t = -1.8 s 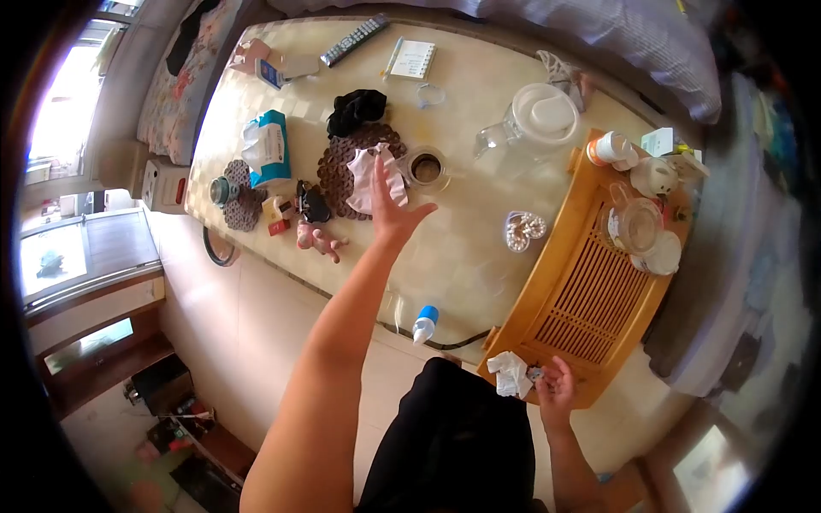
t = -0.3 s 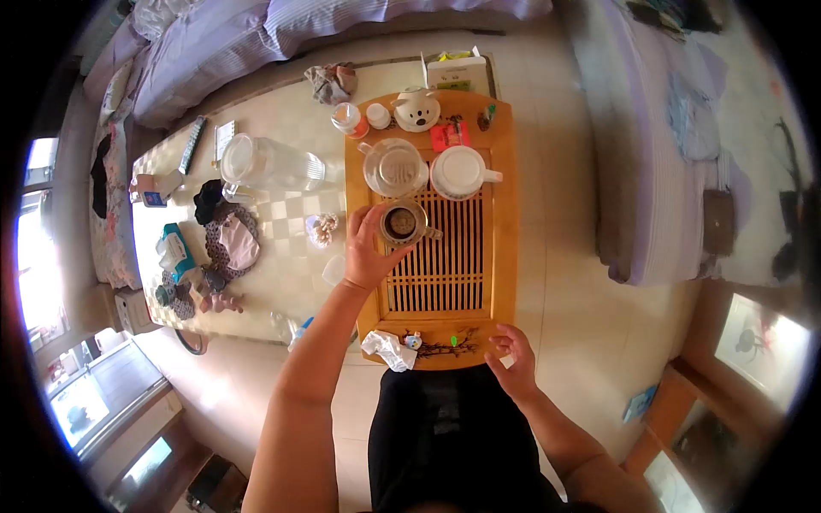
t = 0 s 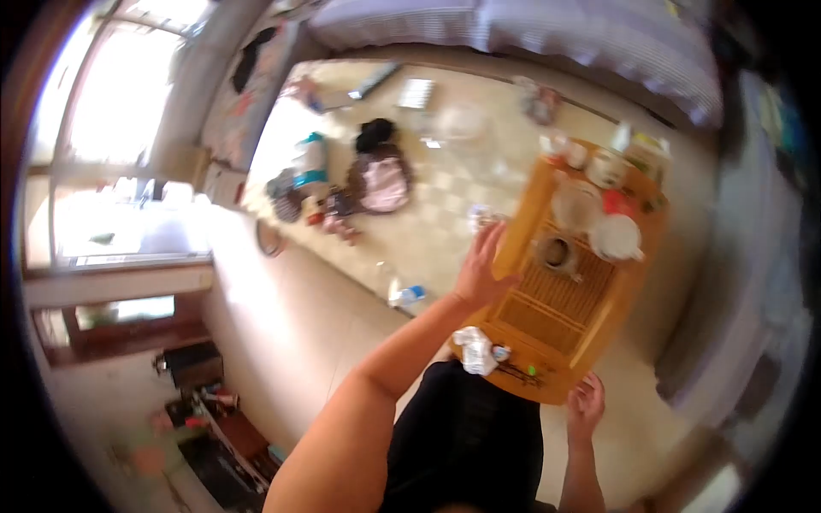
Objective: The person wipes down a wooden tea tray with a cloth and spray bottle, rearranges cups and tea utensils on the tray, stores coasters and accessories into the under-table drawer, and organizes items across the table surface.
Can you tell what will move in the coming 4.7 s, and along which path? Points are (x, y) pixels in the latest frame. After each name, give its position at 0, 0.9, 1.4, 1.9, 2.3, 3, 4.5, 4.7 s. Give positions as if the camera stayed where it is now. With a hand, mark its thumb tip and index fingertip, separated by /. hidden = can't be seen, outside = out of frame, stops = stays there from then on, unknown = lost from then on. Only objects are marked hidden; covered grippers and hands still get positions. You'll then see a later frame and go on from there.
blue and white patterned teacup: (278, 192) (274, 187) (286, 210) (520, 353) (607, 327) (604, 282) (596, 278) (596, 278)
left hand: (515, 276)/(498, 225) (286, 192)/(264, 181) (297, 217)/(281, 199) (521, 377)/(540, 332) (582, 341)/(604, 305) (594, 299)/(585, 274) (338, 269)/(329, 254) (328, 241)/(320, 236)
right hand: (570, 391)/(587, 374) (409, 333)/(426, 314) (414, 340)/(435, 324) (544, 359)/(528, 333) (610, 329)/(619, 314) (598, 301)/(618, 268) (376, 253)/(381, 239) (353, 247)/(360, 228)

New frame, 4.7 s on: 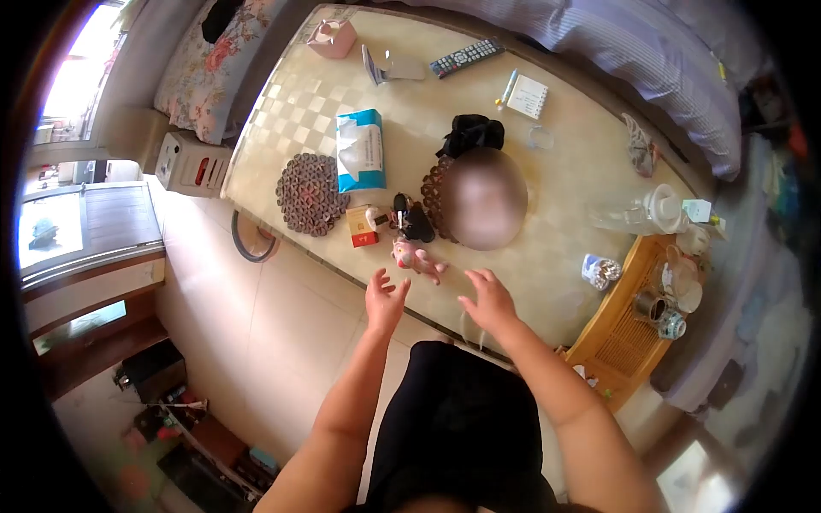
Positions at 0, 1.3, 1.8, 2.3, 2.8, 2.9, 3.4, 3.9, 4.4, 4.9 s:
keys with pink plush keychain: (413, 254) outside outside outside outside outside outside outside outside outside
left hand: (410, 282)/(385, 269) outside outside outside outside outside outside outside outside outside
right hand: (463, 298)/(469, 272) outside outside outside outside outside outside outside outside outside

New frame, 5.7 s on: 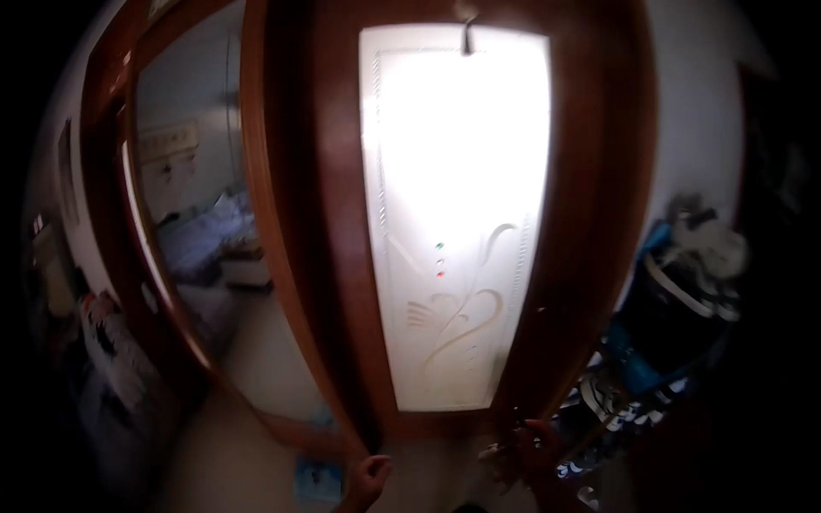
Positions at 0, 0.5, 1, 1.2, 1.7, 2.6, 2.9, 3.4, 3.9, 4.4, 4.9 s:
keys with pink plush keychain: (509, 453) (416, 448) (270, 509) outside hidden hidden hidden hidden hidden hidden hidden
left hand: (390, 468)/(387, 462) (410, 444)/(405, 442) (256, 511)/(249, 507) outside unknown
right hand: (521, 429)/(526, 423) (423, 446)/(419, 440) outside/(266, 511) outside unknown

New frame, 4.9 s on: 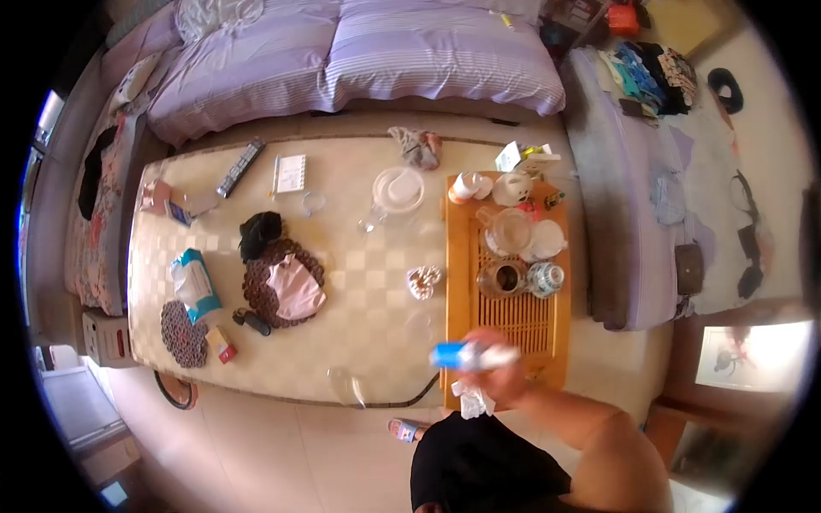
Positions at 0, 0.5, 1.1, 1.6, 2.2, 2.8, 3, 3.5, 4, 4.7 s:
blue and white spray bottle: (471, 355) (548, 183) stops
pink cloth: (295, 286) (295, 286) (295, 286) (295, 286) (295, 286) (324, 349) (365, 368) (448, 340) (432, 334) (432, 334)
large round brown openwork mat: (282, 282) (282, 282) (282, 282) (282, 282) (282, 284) (319, 329) (307, 337) (313, 420) (304, 359) (299, 356)
clear heart-shaped plastic lid: (421, 324) (421, 324) (421, 324) hidden hidden hidden hidden hidden (415, 348) (385, 356)
left hand: (429, 490)/(424, 489) (434, 493)/(430, 492) (409, 478)/(405, 477) (304, 435)/(298, 431) (279, 439)/(278, 434) (298, 354)/(308, 349) (290, 360)/(293, 352) (294, 434)/(292, 422) (286, 393)/(285, 385) (377, 372)/(374, 369)
right hand: (462, 370)/(473, 336) (546, 193)/(555, 173) (568, 221)/(572, 216) (339, 337)/(347, 324) (320, 288)/(327, 293) (343, 368)/(349, 373) (387, 370)/(390, 370) (453, 366)/(458, 341) (418, 340)/(416, 325) (392, 359)/(390, 352)

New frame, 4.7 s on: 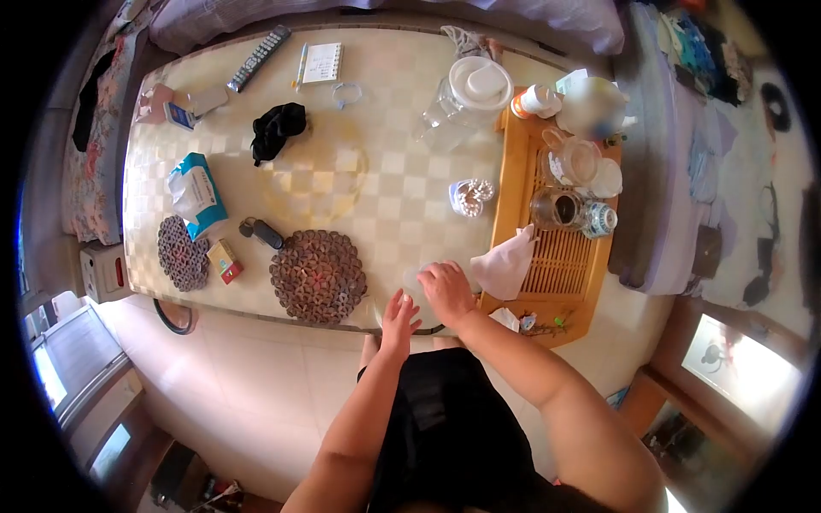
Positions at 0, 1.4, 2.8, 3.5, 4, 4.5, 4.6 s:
clear heart-shaped plastic lid: (418, 278) (472, 197) (459, 256) (480, 193) (479, 193) (484, 193) (485, 193)
left hand: (407, 297)/(400, 291) (402, 301)/(383, 278) (448, 275)/(448, 266) (437, 295)/(418, 270) (432, 290)/(414, 266) (447, 271)/(428, 242) (451, 258)/(431, 221)
right hand: (426, 283)/(424, 274) (474, 216)/(483, 175) (444, 278)/(470, 224) (463, 205)/(494, 172) (459, 207)/(491, 175) stops

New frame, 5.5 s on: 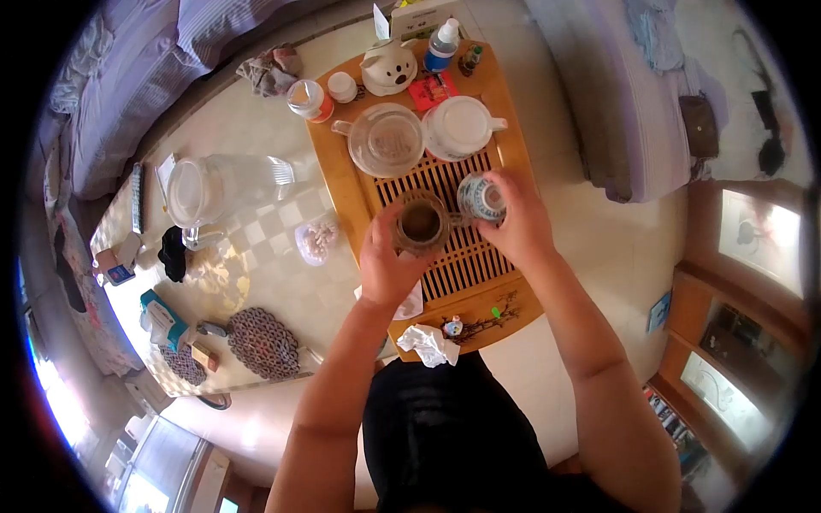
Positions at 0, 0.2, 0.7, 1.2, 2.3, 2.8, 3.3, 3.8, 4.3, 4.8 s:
small glass tea pitcher with strainer: (419, 223) (429, 249) (434, 265) stops
blue and white patterned teacup: (482, 199) (489, 226) (495, 240) stops
clear heart-shaped plastic lid: (317, 237) (317, 237) (317, 237) (317, 237) (442, 129) (491, 124) (484, 124) stops
heart-shaped cotton swab box: (317, 241) (317, 241) (317, 241) (317, 241) (441, 134) (491, 128) (483, 128) stops
glass teapot: (385, 140) (385, 140) (395, 140) (416, 204) (421, 213) stops
white lidded mug: (458, 127) (458, 127) (454, 128) (475, 180) (485, 186) stops
tall clear water jug with white lid: (224, 187) (224, 187) (224, 187) (224, 187) (224, 187) (224, 187) (224, 187) (225, 192) (381, 125) (438, 117)
left hand: (433, 251)/(398, 205) (441, 278)/(409, 231) (407, 178)/(389, 92) (444, 239)/(419, 162) (431, 153)/(429, 91) (491, 145)/(486, 78) (239, 205)/(172, 159) (214, 239)/(161, 131) (394, 158)/(404, 28) (427, 170)/(408, 13)
right hand: (482, 221)/(490, 179) (489, 248)/(498, 206) (469, 154)/(458, 91) (487, 211)/(476, 155) (530, 250)/(557, 198) (550, 272)/(570, 227) (537, 277)/(553, 234) (531, 299)/(552, 257) (539, 310)/(563, 268) (523, 323)/(540, 278)

